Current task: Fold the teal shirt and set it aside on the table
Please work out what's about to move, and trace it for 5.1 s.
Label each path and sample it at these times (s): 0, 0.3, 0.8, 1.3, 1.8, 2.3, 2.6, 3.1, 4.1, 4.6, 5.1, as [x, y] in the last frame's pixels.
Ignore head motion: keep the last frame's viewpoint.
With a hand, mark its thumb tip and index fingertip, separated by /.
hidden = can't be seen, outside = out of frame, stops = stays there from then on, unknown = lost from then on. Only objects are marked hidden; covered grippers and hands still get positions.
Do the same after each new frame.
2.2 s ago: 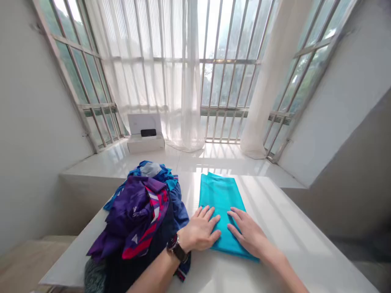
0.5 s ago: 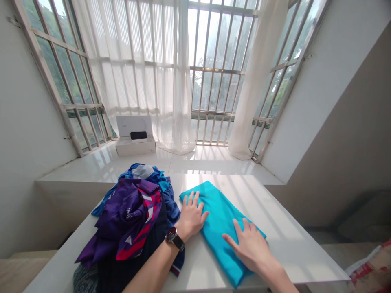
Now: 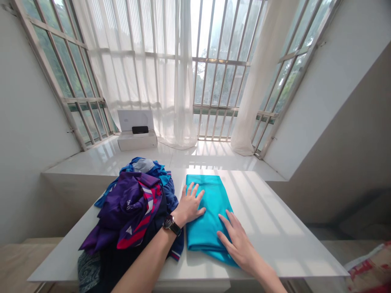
teal shirt: [210, 212] [208, 210] [211, 210] [208, 209] [209, 207] [210, 207] [210, 206] [211, 213] [215, 227] [213, 206] [212, 198]
left hand: [207, 209]/[206, 192] [220, 257]/[218, 244] [223, 255]/[217, 240] [217, 226]/[215, 228] [218, 231]/[218, 229] [214, 247]/[221, 246] [212, 248]/[223, 248] [199, 261]/[208, 258] [207, 272]/[212, 267] [207, 210]/[200, 214] [201, 199]/[196, 202]
right hand: [220, 231]/[221, 216] [235, 255]/[230, 242] [235, 233]/[232, 233] [236, 269]/[230, 262] [229, 238]/[227, 243] [241, 238]/[244, 223] [244, 244]/[234, 243] [245, 259]/[233, 252] [237, 271]/[229, 267] [220, 214]/[230, 220] [223, 200]/[227, 207]

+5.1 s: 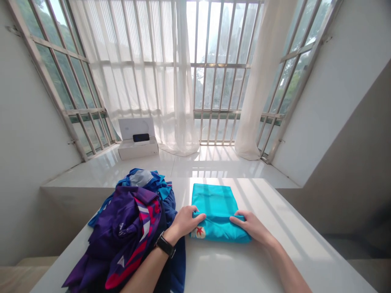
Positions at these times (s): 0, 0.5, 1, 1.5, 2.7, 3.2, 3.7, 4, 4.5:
teal shirt: [216, 212] [216, 211] [216, 212] [215, 212] [217, 211] [219, 225] [219, 224] [210, 209] [210, 208]
left hand: [204, 214]/[198, 218] [200, 210]/[198, 214] [199, 208]/[196, 211] [195, 208]/[193, 212] [207, 222]/[200, 219] [234, 273]/[240, 261] [223, 268]/[228, 237] [223, 242]/[223, 222] [209, 238]/[209, 232]
right hand: [229, 216]/[234, 223] [229, 213]/[233, 219] [230, 214]/[238, 222] [234, 213]/[244, 224] [232, 223]/[235, 205] [236, 209]/[233, 210] [228, 210]/[226, 198] [220, 225]/[218, 222] [220, 240]/[217, 223]

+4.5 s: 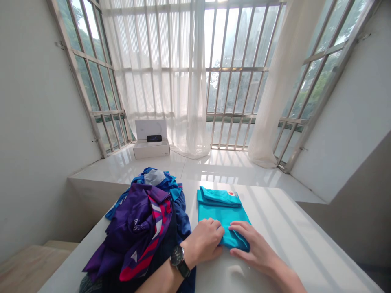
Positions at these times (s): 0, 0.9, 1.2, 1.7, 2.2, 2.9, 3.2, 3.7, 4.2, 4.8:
left hand: [221, 246]/[221, 239] [210, 236]/[214, 233] [206, 227]/[209, 227] [208, 220]/[206, 225] [205, 219]/[199, 224] [200, 215]/[197, 222] [199, 216]/[198, 210] [213, 217]/[215, 220] [209, 216]/[207, 218] [210, 216]/[209, 219]
right hand: [232, 250]/[229, 232] [246, 234]/[239, 228] [247, 230]/[245, 229] [245, 224]/[245, 228] [241, 216]/[251, 230] [242, 214]/[248, 220] [240, 213]/[238, 214] [239, 213]/[238, 218] [241, 215]/[244, 220] [241, 216]/[243, 219]

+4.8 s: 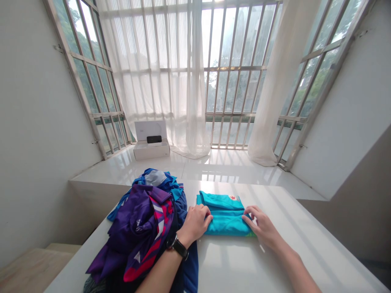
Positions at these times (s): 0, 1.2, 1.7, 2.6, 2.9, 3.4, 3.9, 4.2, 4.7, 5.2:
teal shirt: [224, 214] [225, 218] [225, 218] [222, 214] [217, 210] [234, 230] [231, 235] stops
left hand: [212, 216]/[210, 218] [212, 216]/[210, 222] [210, 214]/[208, 218] [224, 234]/[235, 233] [206, 217]/[213, 219] [218, 228]/[219, 215] [219, 239]/[214, 224] [212, 228]/[209, 216] [211, 224]/[207, 222] [211, 227]/[211, 223]
right hand: [243, 215]/[244, 218] [243, 218]/[246, 224] [239, 217]/[241, 221] [239, 213]/[240, 219] [230, 225]/[233, 228] [224, 243]/[220, 248] [230, 230]/[230, 228] [230, 232]/[234, 233] [230, 233]/[228, 231] [228, 232]/[232, 236]

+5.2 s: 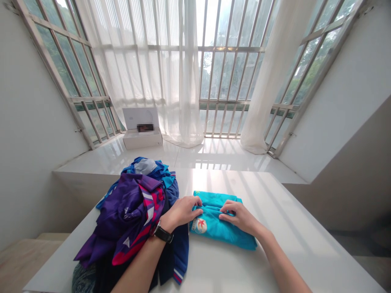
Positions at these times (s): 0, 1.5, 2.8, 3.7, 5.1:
right hand: [218, 214]/[221, 218] [224, 212]/[231, 216] [227, 212]/[224, 207] [227, 204]/[224, 207] [226, 212]/[229, 217]

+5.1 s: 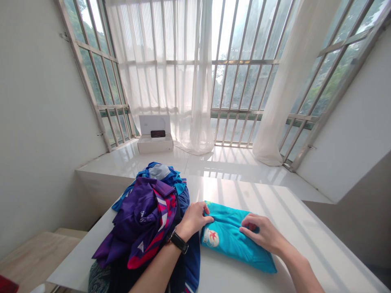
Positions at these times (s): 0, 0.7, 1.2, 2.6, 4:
left hand: [213, 219]/[209, 216] [226, 226]/[225, 223] [224, 222]/[223, 225] [230, 219]/[232, 218] [228, 220]/[228, 222]
right hand: [240, 227]/[243, 233] [238, 227]/[245, 235] [239, 228]/[244, 233] [226, 225]/[227, 209] [232, 222]/[233, 223]

